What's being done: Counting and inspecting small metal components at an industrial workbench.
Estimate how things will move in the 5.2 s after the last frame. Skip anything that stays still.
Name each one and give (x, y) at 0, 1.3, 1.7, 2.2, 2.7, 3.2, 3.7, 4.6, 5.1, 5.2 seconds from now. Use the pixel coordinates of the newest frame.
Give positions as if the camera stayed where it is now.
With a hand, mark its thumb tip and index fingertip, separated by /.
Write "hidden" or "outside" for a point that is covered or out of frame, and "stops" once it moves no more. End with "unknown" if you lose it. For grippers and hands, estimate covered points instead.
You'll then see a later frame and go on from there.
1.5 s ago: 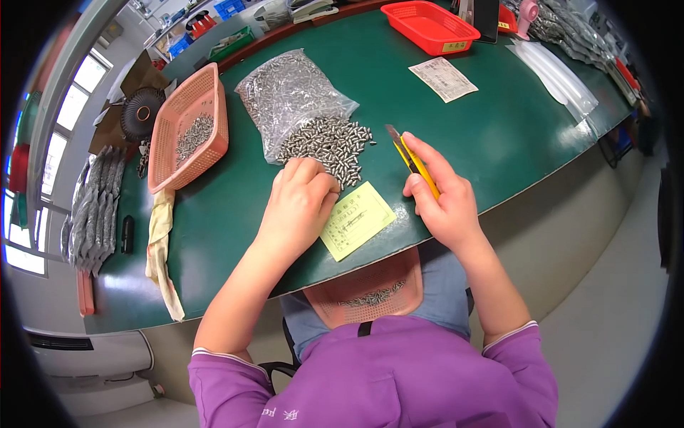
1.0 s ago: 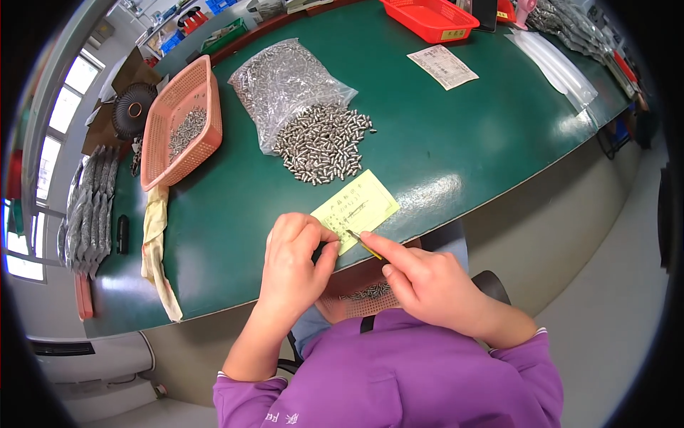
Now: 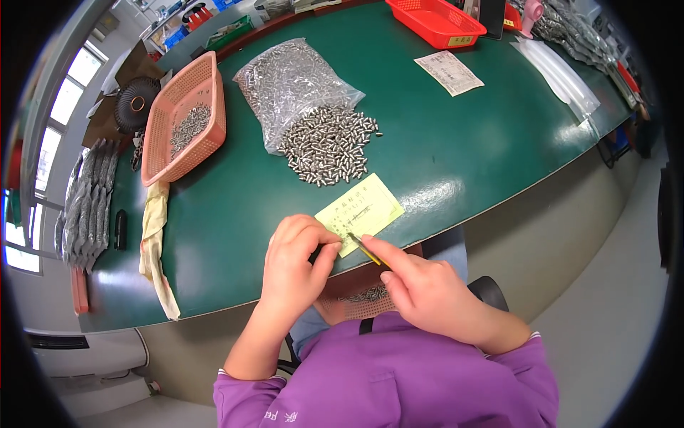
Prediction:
yellow utility knife: (371, 254) (397, 249) (399, 252) (401, 253) (398, 256) (393, 263) (383, 260) (357, 251) stops
small metal pin: (342, 242) (386, 289) (387, 292) (390, 292) (385, 295) (381, 301) (336, 248) (343, 243) stops
left hand: (331, 246)/(329, 243) (375, 289)/(377, 281) (377, 293)/(383, 286) (381, 293)/(385, 286) (379, 294)/(381, 288) (376, 300)/(378, 292) (329, 250)/(326, 248) (333, 246)/(329, 246) stops
right hand: (387, 278)/(369, 236) (386, 289)/(378, 262) (390, 292)/(384, 263) (390, 294)/(387, 265) (389, 295)/(383, 269) (385, 302)/(377, 277) (393, 280)/(381, 244) (386, 297)/(365, 254) stops

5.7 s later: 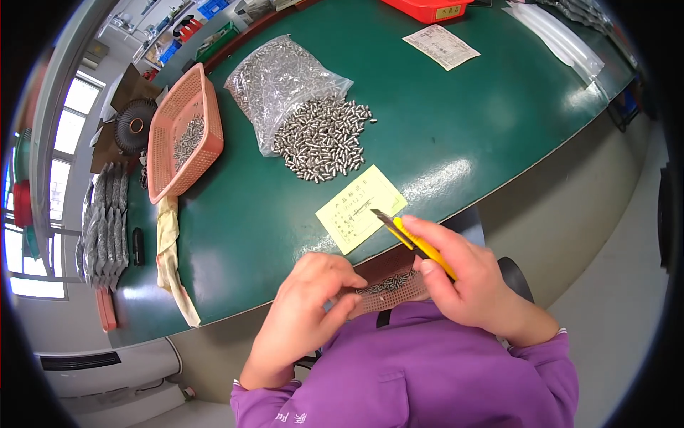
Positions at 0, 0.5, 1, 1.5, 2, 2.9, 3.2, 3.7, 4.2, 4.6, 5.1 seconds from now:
yellow utility knife: (413, 242) (411, 248) (409, 253) (411, 257) (417, 262) (405, 243) (387, 245) (363, 241) (359, 239) (385, 242) (383, 241)
left hand: (350, 285)/(351, 275) (311, 184)/(302, 187) (316, 186)/(312, 175) (305, 169)/(312, 145) (283, 191)/(285, 169) (339, 235)/(334, 222) (338, 238)/(334, 224) (335, 238)/(331, 234) (337, 239)/(332, 236) (310, 211)/(303, 205) (315, 213)/(311, 213)

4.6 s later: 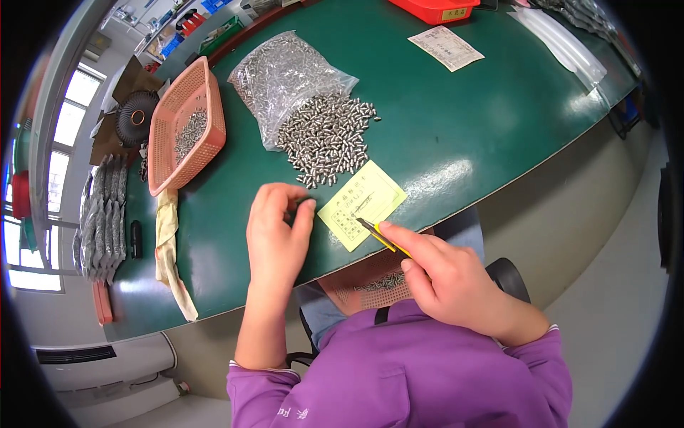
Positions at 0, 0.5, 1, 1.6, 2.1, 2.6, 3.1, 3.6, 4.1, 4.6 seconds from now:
yellow utility knife: (386, 239) (383, 238) (363, 237) (365, 236) (389, 240) (379, 239) (361, 238) (360, 237) (397, 245) (398, 243)
small metal pin: hidden hidden hidden hidden (298, 183) (320, 205) (346, 231) (345, 230) hidden hidden
small metal pin: hidden hidden hidden hidden hidden hidden (286, 185) (286, 185) (256, 200) (274, 207)
left hand: (310, 206)/(303, 200) (316, 209)/(311, 208) (340, 236)/(333, 237) (343, 241)/(338, 240) (290, 189)/(288, 182) (317, 218)/(311, 217) (338, 236)/(330, 237) (339, 240)/(332, 239) (251, 202)/(248, 195) (270, 211)/(264, 209)
right hand: (411, 263)/(386, 224) (410, 263)/(387, 227) (397, 272)/(372, 235) (399, 268)/(372, 232) (412, 264)/(390, 225) (403, 266)/(382, 227) (396, 275)/(371, 237) (397, 275)/(367, 237) (417, 266)/(396, 228) (416, 264)/(396, 226)

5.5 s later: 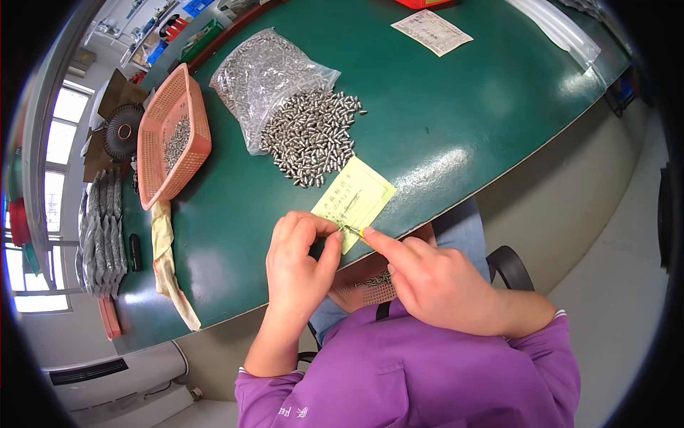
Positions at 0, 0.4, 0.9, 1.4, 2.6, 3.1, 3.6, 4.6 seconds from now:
yellow utility knife: (361, 234) (360, 236) (360, 235) (359, 236) (359, 238) (356, 236) (381, 239) (360, 242)
left hand: (336, 236)/(329, 235) (337, 235)/(330, 237) (336, 235)/(330, 236) (335, 240)/(329, 240) (334, 237)/(327, 237) (335, 237)/(327, 239) (303, 193)/(294, 190) (336, 241)/(328, 239)
right hand: (398, 270)/(371, 234) (396, 270)/(367, 230) (396, 270)/(367, 232) (397, 267)/(368, 230) (397, 272)/(366, 235) (399, 272)/(364, 236) (411, 263)/(384, 223) (396, 279)/(371, 238)

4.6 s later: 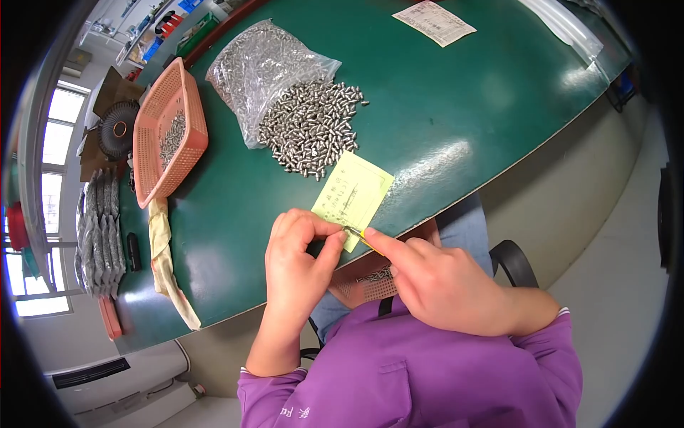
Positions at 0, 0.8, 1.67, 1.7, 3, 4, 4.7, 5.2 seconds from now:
yellow utility knife: (363, 236) (377, 233) (376, 234) (372, 235) (397, 226) (360, 238) (389, 225) (381, 232)
left hand: (338, 236)/(330, 234) (338, 246)/(334, 242) (328, 230)/(321, 227) (330, 232)/(322, 229) (305, 202)/(304, 194) (336, 236)/(325, 239) (330, 248)/(327, 241) (303, 187)/(299, 186)
right hand: (400, 275)/(374, 232) (407, 257)/(380, 218) (410, 256)/(383, 219) (407, 259)/(379, 222) (420, 247)/(396, 208) (399, 271)/(368, 236) (412, 254)/(388, 211) (410, 256)/(383, 219)

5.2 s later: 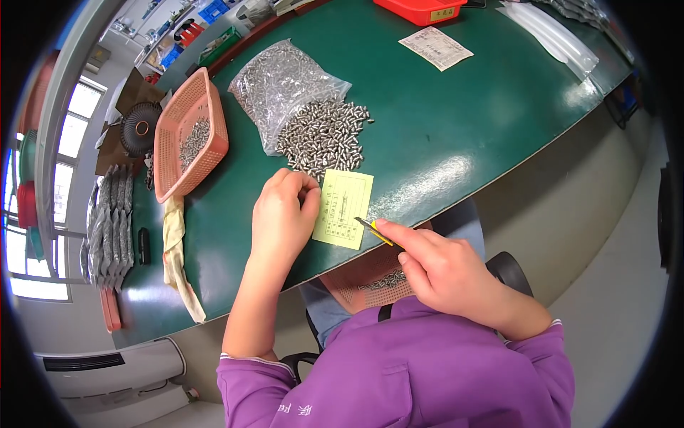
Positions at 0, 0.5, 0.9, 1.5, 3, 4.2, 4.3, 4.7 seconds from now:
yellow utility knife: (381, 234) (358, 238) (358, 238) (356, 239) (411, 152) (428, 199) (409, 219) (377, 226)
yellow paper label card: (343, 209) (343, 209) (343, 209) (343, 209) (362, 196) stops
left hand: (313, 194)/(309, 193) (337, 239)/(329, 241) (337, 239)/(330, 241) (337, 240)/(329, 243) (343, 223)/(322, 176) (343, 214)/(338, 211) (352, 226)/(348, 224) (354, 230)/(350, 230)
right hand: (406, 257)/(382, 222) (392, 267)/(364, 234) (395, 268)/(363, 234) (392, 269)/(362, 236) (414, 166)/(400, 129) (436, 216)/(414, 170) (431, 241)/(405, 200) (414, 259)/(384, 221)

